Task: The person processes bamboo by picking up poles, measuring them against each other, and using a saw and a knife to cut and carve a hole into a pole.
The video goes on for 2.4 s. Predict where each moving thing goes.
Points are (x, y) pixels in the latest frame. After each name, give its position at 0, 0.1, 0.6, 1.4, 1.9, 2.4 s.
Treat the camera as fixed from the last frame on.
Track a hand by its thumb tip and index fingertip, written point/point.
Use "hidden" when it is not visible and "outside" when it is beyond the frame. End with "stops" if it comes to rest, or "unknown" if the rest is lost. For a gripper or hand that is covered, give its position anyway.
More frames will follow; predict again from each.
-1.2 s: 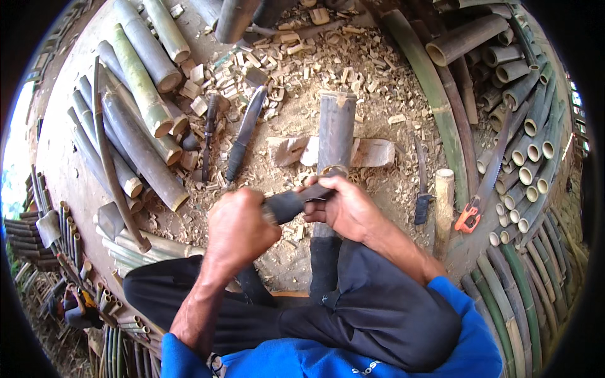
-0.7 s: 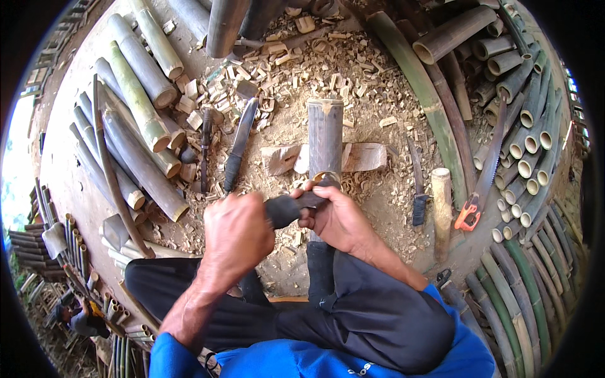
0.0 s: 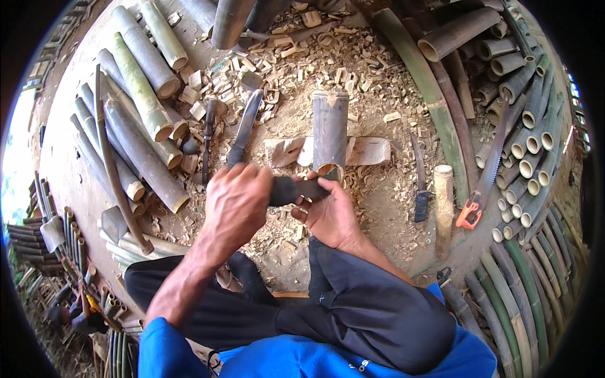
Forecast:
carving knife with black wrapped handle: (291, 190) (279, 209) (299, 239) (345, 233) (306, 191) (356, 205)
left hand: (260, 188)/(260, 184) (260, 225)/(256, 217) (268, 253)/(268, 240) (348, 257)/(333, 240) (274, 203)/(268, 198) (381, 236)/(405, 225)
right hand: (322, 179)/(310, 179) (304, 187)/(294, 189) (328, 207)/(314, 215) (338, 200)/(339, 212) (321, 177)/(307, 180) (352, 217)/(354, 200)

